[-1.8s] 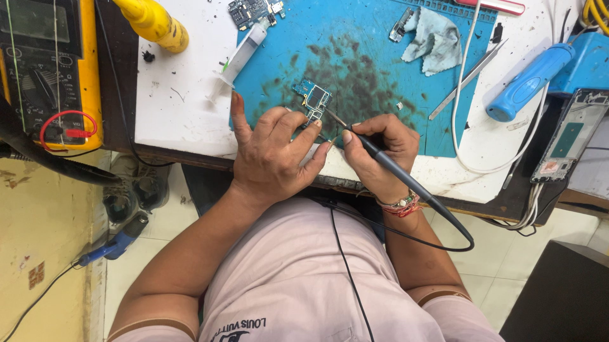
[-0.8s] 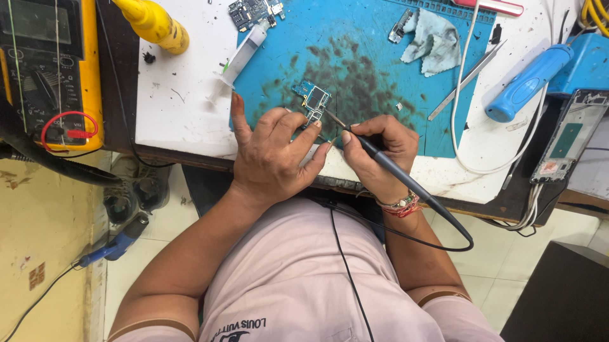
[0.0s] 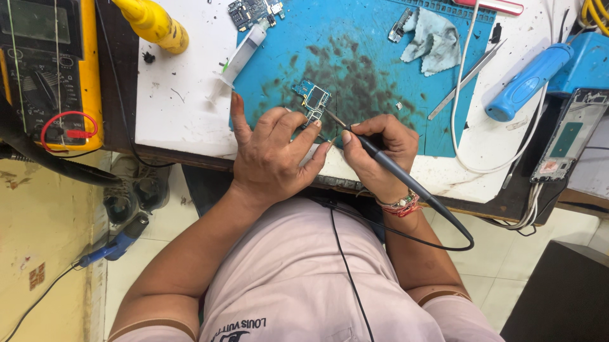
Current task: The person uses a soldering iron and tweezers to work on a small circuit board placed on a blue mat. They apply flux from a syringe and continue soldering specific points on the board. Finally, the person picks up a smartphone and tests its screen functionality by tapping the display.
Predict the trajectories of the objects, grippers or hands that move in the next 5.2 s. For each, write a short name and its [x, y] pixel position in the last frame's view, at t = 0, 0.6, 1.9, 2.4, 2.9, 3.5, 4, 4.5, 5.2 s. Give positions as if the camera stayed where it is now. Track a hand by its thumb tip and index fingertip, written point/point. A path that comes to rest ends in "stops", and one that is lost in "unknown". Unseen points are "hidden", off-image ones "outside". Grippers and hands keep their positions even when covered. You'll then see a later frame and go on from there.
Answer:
blue phone circuit board: [313, 111] [313, 112] [313, 111] [321, 98] [314, 98] stops
left hand: [327, 145]/[316, 125] [327, 145]/[316, 125] [327, 144]/[316, 125] [311, 118]/[321, 87] [318, 134]/[312, 112] [313, 133]/[316, 110] [316, 131]/[315, 111] stops

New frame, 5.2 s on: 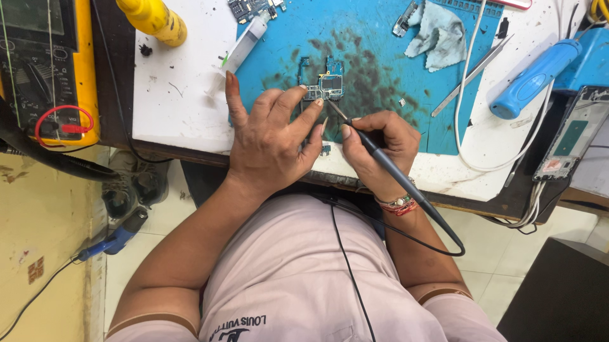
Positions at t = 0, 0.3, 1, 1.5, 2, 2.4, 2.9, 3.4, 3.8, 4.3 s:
dark grey soldering iron: [387, 165] [388, 165] [387, 165] [387, 165] [429, 163] [399, 176] [461, 157] [456, 162] [426, 162] [393, 163]
blue phone circuit board: [315, 91] [314, 91] [314, 92] [314, 92] [314, 90] [310, 84] [311, 85] [331, 98] [328, 86] [324, 73]
left hand: [321, 127]/[318, 103] [320, 128]/[318, 104] [320, 127]/[318, 103] [320, 127]/[319, 103] [320, 126]/[319, 103] [322, 126]/[315, 103] [319, 121]/[300, 89] [313, 93]/[347, 63] [322, 118]/[332, 61] [324, 132]/[311, 100]
right hand: [346, 126]/[358, 126] [346, 126]/[359, 126] [346, 126]/[358, 126] [346, 126]/[358, 125] [388, 111]/[395, 114] [374, 130]/[377, 124] [468, 133]/[453, 132] [432, 128]/[425, 123] [393, 131]/[397, 125] [348, 124]/[359, 120]

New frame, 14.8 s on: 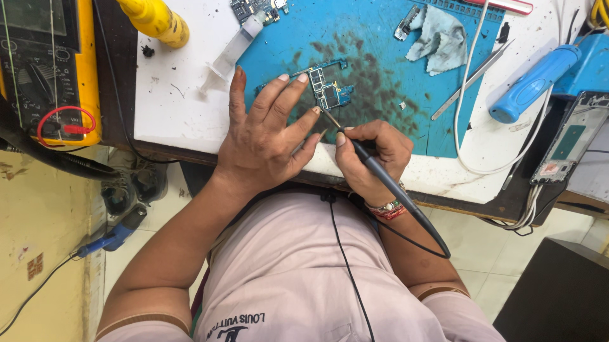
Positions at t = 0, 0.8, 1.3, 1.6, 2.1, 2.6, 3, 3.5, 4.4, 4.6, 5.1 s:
dark grey soldering iron: [381, 173] [381, 173] [381, 172] [392, 169] [376, 120] [367, 118] stops
translucent flux syringe: [232, 52] [232, 52] [232, 52] [232, 52] [232, 52] [232, 52] [223, 57] [290, 119] [310, 126] stops
long metal tweezers: [471, 80] [471, 80] [471, 80] [471, 80] [471, 80] [468, 84] [533, 61] [475, 136] [390, 172] [393, 183] [392, 188]
left hand: [319, 136]/[313, 114] [319, 136]/[312, 114] [319, 136]/[312, 114] [318, 135]/[313, 113] [292, 114]/[276, 92] [240, 76]/[212, 41] [231, 71]/[213, 55] [303, 127]/[299, 108] [314, 128]/[312, 112] stops
right hand: [343, 133]/[352, 134] [343, 133]/[352, 134] [342, 132]/[351, 133] [351, 129]/[360, 128] [388, 116]/[373, 82] [482, 68]/[508, 55] [533, 54]/[536, 41] [451, 117]/[453, 104] [365, 162]/[373, 147] [363, 164]/[374, 155] [363, 167]/[376, 162]

